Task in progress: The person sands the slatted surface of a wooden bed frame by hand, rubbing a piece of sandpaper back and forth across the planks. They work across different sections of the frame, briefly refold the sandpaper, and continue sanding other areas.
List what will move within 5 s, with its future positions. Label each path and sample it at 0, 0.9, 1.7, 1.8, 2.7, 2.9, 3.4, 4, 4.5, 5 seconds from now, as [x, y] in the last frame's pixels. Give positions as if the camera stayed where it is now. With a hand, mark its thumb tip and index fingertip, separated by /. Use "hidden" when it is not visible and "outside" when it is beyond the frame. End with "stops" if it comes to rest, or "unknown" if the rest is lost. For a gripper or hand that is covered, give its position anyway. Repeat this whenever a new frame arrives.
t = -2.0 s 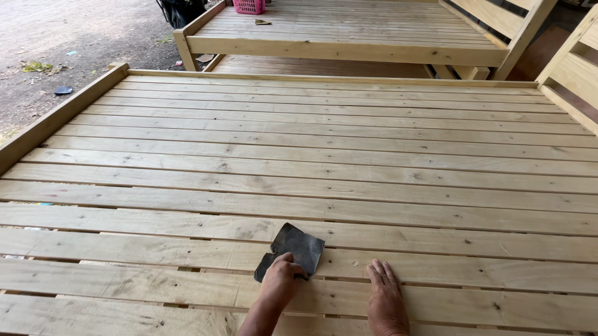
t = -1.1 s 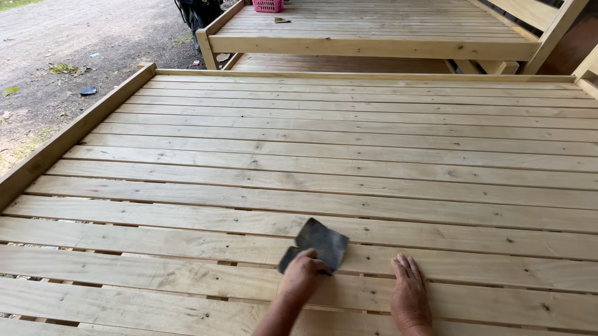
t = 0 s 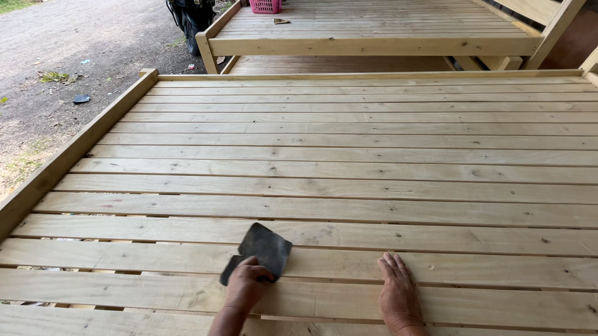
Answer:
dark gray sandpaper sheet: [259, 254] [357, 277] [412, 260] [471, 263] [442, 257] [444, 268] [425, 251] [459, 255] [455, 245] [409, 246]
left hand: [268, 279]/[273, 274] [345, 249]/[347, 238] [279, 272]/[240, 263] [279, 272]/[242, 264] [274, 271]/[237, 261] [275, 270]/[237, 260] [282, 267]/[244, 252] [329, 261]/[312, 230] [323, 257]/[311, 230] [321, 261]/[307, 234]
right hand: [391, 276]/[382, 256] [372, 269]/[359, 265] [387, 282]/[379, 252] [431, 276]/[434, 245] [422, 268]/[411, 241] [422, 278]/[411, 249] [395, 268]/[389, 236] [416, 256]/[421, 230] [416, 255]/[420, 228] [379, 259]/[375, 235]

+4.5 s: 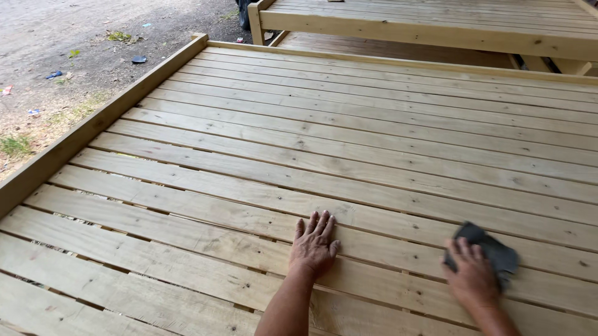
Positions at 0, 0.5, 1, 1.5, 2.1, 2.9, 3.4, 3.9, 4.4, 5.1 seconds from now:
dark gray sandpaper sheet: [482, 255] [431, 246] [503, 258] [505, 248] [441, 233] [431, 230] [426, 230] [422, 234] [416, 247] [399, 248]
right hand: [436, 257]/[446, 230] [397, 253]/[397, 229] [463, 252]/[466, 228] [464, 240]/[470, 218] [409, 241]/[408, 215] [402, 235]/[407, 213] [402, 237]/[402, 216] [399, 244]/[398, 220] [396, 262]/[392, 233] [381, 264]/[376, 235]

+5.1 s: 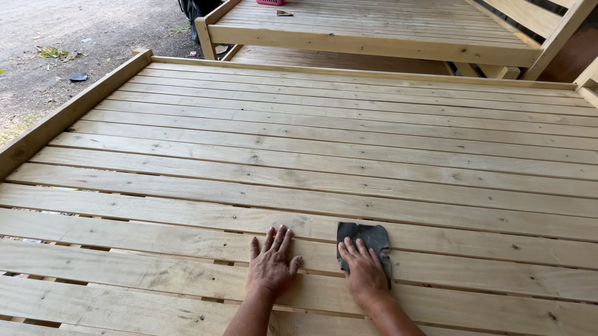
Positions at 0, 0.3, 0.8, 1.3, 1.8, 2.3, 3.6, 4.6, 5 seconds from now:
dark gray sandpaper sheet: [363, 253] [357, 268] [439, 264] [446, 254] [443, 244] [430, 241] [450, 239] [355, 233] [469, 244]
right hand: [348, 271]/[341, 242] [343, 284]/[332, 256] [414, 272]/[416, 245] [421, 259]/[419, 235] [423, 251]/[418, 225] [409, 248]/[407, 224] [424, 243]/[428, 220] [339, 244]/[333, 223] [441, 243]/[444, 220]

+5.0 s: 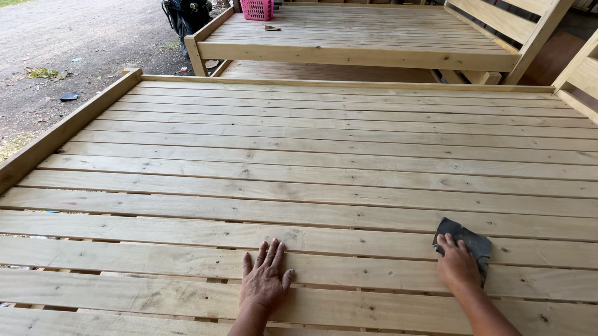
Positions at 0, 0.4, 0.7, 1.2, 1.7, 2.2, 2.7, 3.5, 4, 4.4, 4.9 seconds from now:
dark gray sandpaper sheet: [462, 248] [330, 260] [428, 265] [419, 260] [308, 263] [301, 259] [447, 263] [398, 275] [408, 273] [409, 280] [400, 274]
left hand: [290, 270]/[280, 242] [288, 267]/[280, 241] [288, 266]/[281, 240] [262, 268]/[250, 243] [240, 269]/[220, 248] [242, 268]/[221, 248] [238, 268]/[217, 248] [370, 288]/[361, 256] [364, 279]/[361, 254] [365, 286]/[360, 256] [362, 282]/[360, 255]
right hand: [436, 249]/[437, 226] [326, 278]/[308, 254] [405, 275]/[402, 247] [398, 274]/[394, 246] [302, 288]/[286, 263] [284, 282]/[277, 257] [408, 260]/[418, 242] [374, 278]/[372, 259] [391, 283]/[381, 258] [395, 290]/[383, 262] [384, 289]/[374, 264]

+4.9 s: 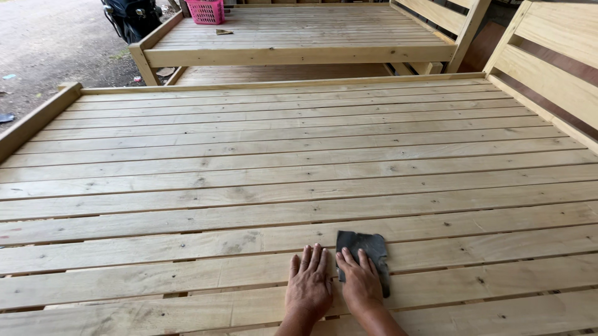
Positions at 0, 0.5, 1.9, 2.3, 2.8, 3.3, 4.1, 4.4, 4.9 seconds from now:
dark gray sandpaper sheet: [363, 261] [395, 257] [224, 252] [320, 260] [263, 259] [208, 262] [262, 260] [180, 270] [207, 273]
left hand: [326, 274]/[323, 248] [331, 272]/[326, 245] [237, 267]/[239, 233] [337, 264]/[341, 240] [282, 263]/[279, 234] [232, 249]/[221, 229] [277, 263]/[275, 233] [205, 264]/[201, 242] [226, 271]/[226, 245]
right hand: [349, 277]/[338, 255] [373, 263]/[368, 244] [343, 259]/[345, 239] [345, 260]/[345, 237] [343, 255]/[346, 232] [341, 253]/[346, 230] [345, 254]/[348, 231] [347, 251]/[352, 227] [277, 257]/[287, 228]

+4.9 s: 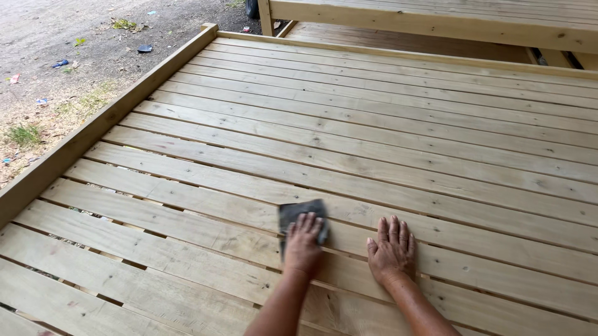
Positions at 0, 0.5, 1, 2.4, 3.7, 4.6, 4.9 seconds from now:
dark gray sandpaper sheet: [302, 227] [297, 228] [245, 226] [213, 218] [228, 224] [291, 243] [276, 234]
left hand: [319, 231]/[323, 207] [319, 228]/[314, 203] [267, 228]/[261, 202] [234, 218]/[235, 197] [249, 222]/[249, 198] [298, 257]/[308, 231] [291, 248]/[293, 223]
right hand: [366, 234]/[383, 210] [346, 233]/[361, 210] [343, 231]/[357, 207] [347, 229]/[353, 207] [384, 235]/[389, 216] [380, 245]/[385, 224] [381, 247]/[385, 227]

